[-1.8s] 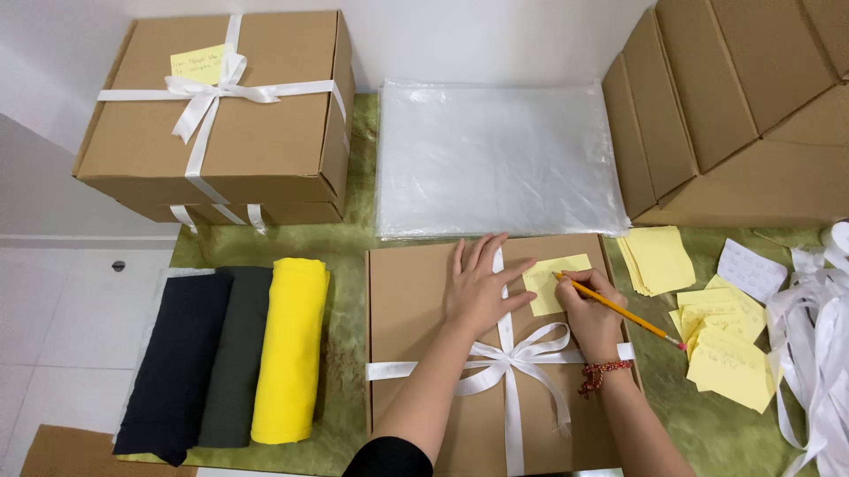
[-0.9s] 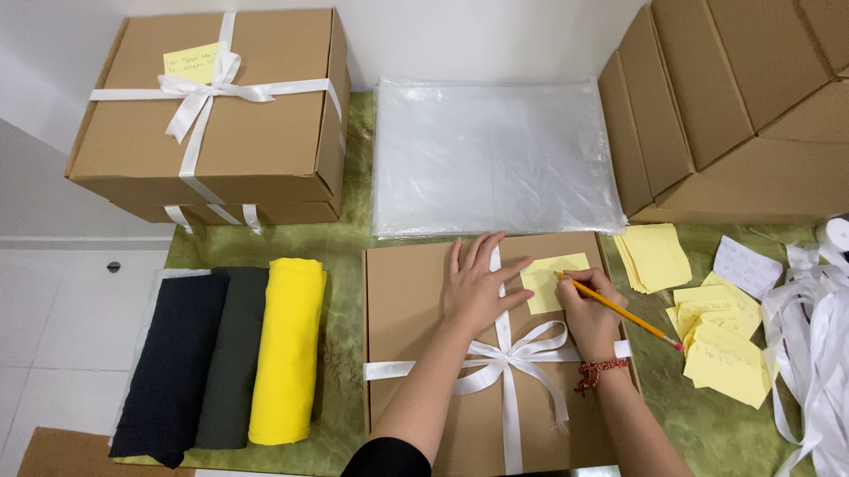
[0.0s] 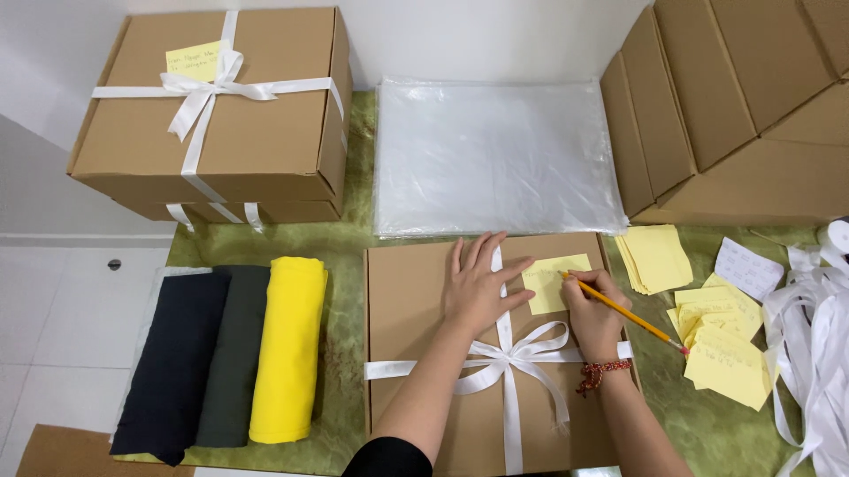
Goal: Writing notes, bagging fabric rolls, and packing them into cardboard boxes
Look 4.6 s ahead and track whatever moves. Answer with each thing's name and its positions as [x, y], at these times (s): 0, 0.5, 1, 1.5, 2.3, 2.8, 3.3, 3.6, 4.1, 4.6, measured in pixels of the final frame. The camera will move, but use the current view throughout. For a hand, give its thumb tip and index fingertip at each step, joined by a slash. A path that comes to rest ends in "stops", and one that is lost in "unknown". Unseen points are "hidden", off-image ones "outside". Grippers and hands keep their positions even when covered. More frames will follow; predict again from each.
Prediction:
yellow pencil: [624, 311] [626, 309] [631, 313] [631, 311] [634, 312] [635, 316] [632, 316] [632, 315] [633, 313] [645, 317]
right hand: [572, 281]/[572, 277] [574, 276]/[572, 270] [578, 282]/[579, 277] [582, 280]/[582, 277] [587, 280]/[587, 276] [592, 278]/[593, 273] [591, 279]/[592, 274] [592, 277]/[593, 272] [595, 278]/[596, 272] [599, 276]/[599, 271]

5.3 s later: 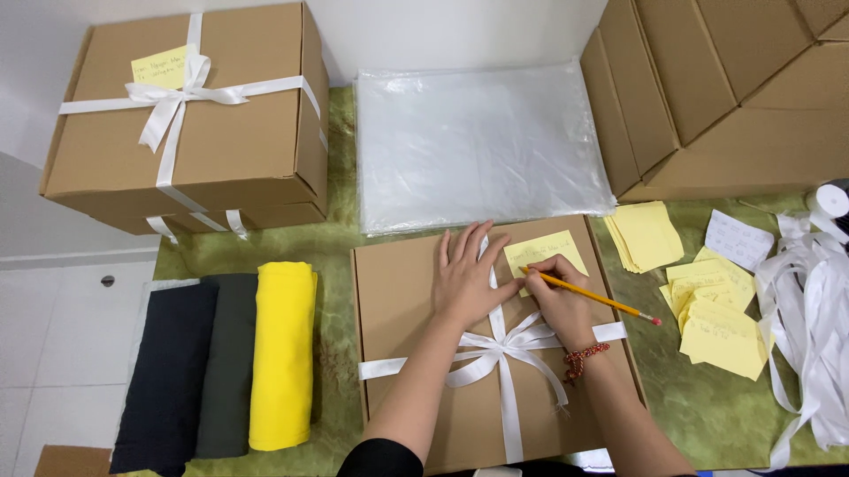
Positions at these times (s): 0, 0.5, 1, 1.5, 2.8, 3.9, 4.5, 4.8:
yellow pencil: [589, 294] [584, 294] [591, 292] [626, 291] [592, 272] [611, 272] [584, 277] [586, 281]
yellow paper note: [545, 257] [546, 255] [545, 257] [537, 259] [528, 253] stops
right hand: [532, 273]/[530, 267] [528, 269]/[526, 264] [534, 271]/[533, 266] [566, 262]/[563, 255] [531, 249]/[531, 239] [545, 250]/[544, 243] [522, 256]/[524, 246] [528, 262]/[529, 255]

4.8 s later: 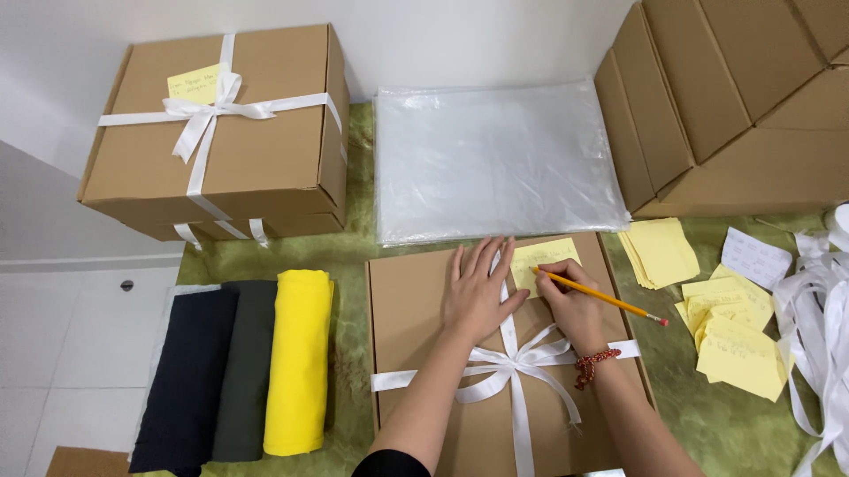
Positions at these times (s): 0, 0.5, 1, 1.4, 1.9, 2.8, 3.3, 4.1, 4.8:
yellow pencil: [598, 294] [644, 285] [596, 292] [599, 294] [599, 295] [602, 294] [604, 293] [612, 295] [614, 297]
right hand: [540, 274]/[540, 267] [575, 258]/[576, 252] [540, 273]/[536, 266] [542, 275]/[539, 268] [542, 276]/[539, 270] [547, 274]/[545, 267] [548, 274]/[544, 269] [555, 273]/[553, 267] [559, 273]/[558, 267]

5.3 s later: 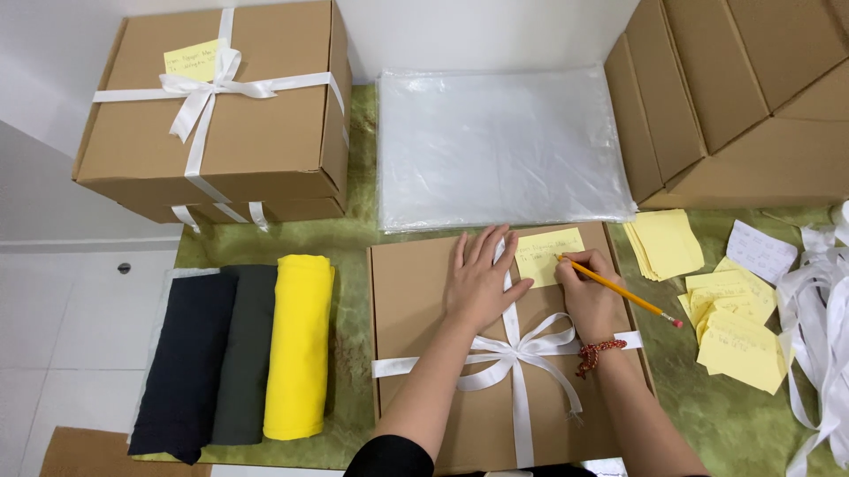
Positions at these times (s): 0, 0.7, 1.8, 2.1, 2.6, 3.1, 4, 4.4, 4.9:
yellow pencil: [618, 289] [624, 284] [629, 287] [631, 289] [629, 289] [636, 287] [681, 326] [687, 322] [683, 336]
yellow paper note: [549, 256] [549, 257] [549, 258] [550, 259] [550, 258] [549, 258] [550, 265] [467, 246] [457, 284]
left hand: [532, 282]/[515, 237] [533, 284]/[516, 239] [532, 283]/[515, 238] [532, 284]/[516, 239] [532, 283]/[516, 239] [531, 284]/[516, 239] [528, 289]/[518, 241] [446, 253]/[434, 220] [432, 289]/[421, 254]
right hand: [565, 263]/[565, 257] [566, 259]/[566, 254] [576, 260]/[577, 254] [580, 260]/[581, 254] [576, 259]/[576, 253] [582, 256]/[581, 251] [640, 336]/[643, 353] [636, 335]/[645, 356] [662, 265]/[661, 303]

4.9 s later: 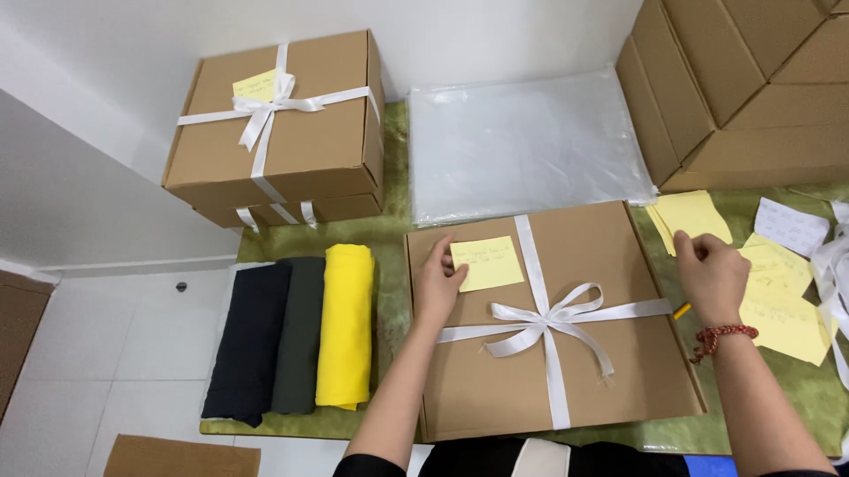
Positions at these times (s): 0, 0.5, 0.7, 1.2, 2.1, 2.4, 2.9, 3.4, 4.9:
yellow paper note: [487, 264] [504, 273] [510, 275] [510, 277] [511, 277] [510, 278] [510, 278] [510, 278] [481, 107]
cardboard box with white ribbon: [545, 319] [545, 319] [545, 319] [545, 319] [545, 319] [545, 319] [545, 319] [545, 319] [518, 160]
left hand: [464, 267]/[452, 237] [485, 280]/[474, 250] [488, 282]/[478, 253] [488, 285]/[478, 255] [492, 288]/[480, 258] [489, 291]/[472, 253] [471, 299]/[465, 277] [433, 316]/[412, 290] [285, 270]/[297, 240]
right hand: [681, 233]/[685, 270] [564, 245]/[568, 242] [547, 246]/[557, 240] [525, 250]/[547, 238] [523, 252]/[548, 241] [520, 247]/[547, 243] [531, 246]/[548, 243] [601, 277]/[608, 254] [668, 206]/[656, 212]

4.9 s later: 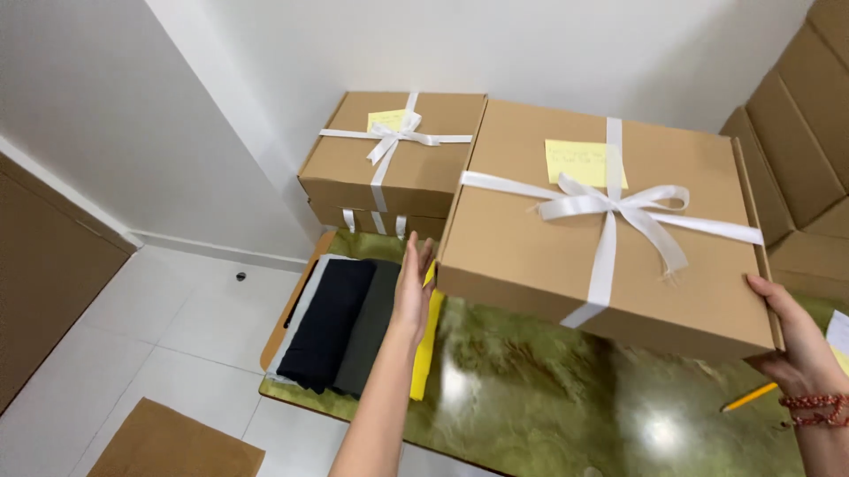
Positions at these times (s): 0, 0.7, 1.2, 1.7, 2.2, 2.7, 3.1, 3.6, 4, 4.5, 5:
yellow paper note: [584, 164] [400, 81] [395, 82] [396, 90] stops
cardboard box with white ribbon: [610, 212] [410, 107] [401, 107] [400, 116] stops
clear plastic bag: hidden hidden hidden [613, 209] [613, 209] [614, 214] [620, 205] [596, 241] [613, 273] [633, 277] [631, 256]
left hand: [410, 248]/[413, 233] [449, 185]/[418, 172] [458, 180]/[416, 166] [510, 239]/[501, 229] [579, 269]/[566, 273] [576, 259]/[574, 259] [583, 276]/[593, 287] [622, 308]/[600, 307] [603, 355]/[567, 324] [571, 348]/[571, 351] [573, 317]/[571, 336]
right hand: [751, 278]/[737, 284] [488, 116]/[504, 124] [470, 115]/[484, 129] [616, 228]/[619, 234] [722, 279]/[736, 289] [733, 273]/[734, 287] [729, 261]/[721, 267] [617, 331]/[616, 341] [681, 329]/[664, 323] [643, 337]/[626, 329] [629, 318]/[620, 327]

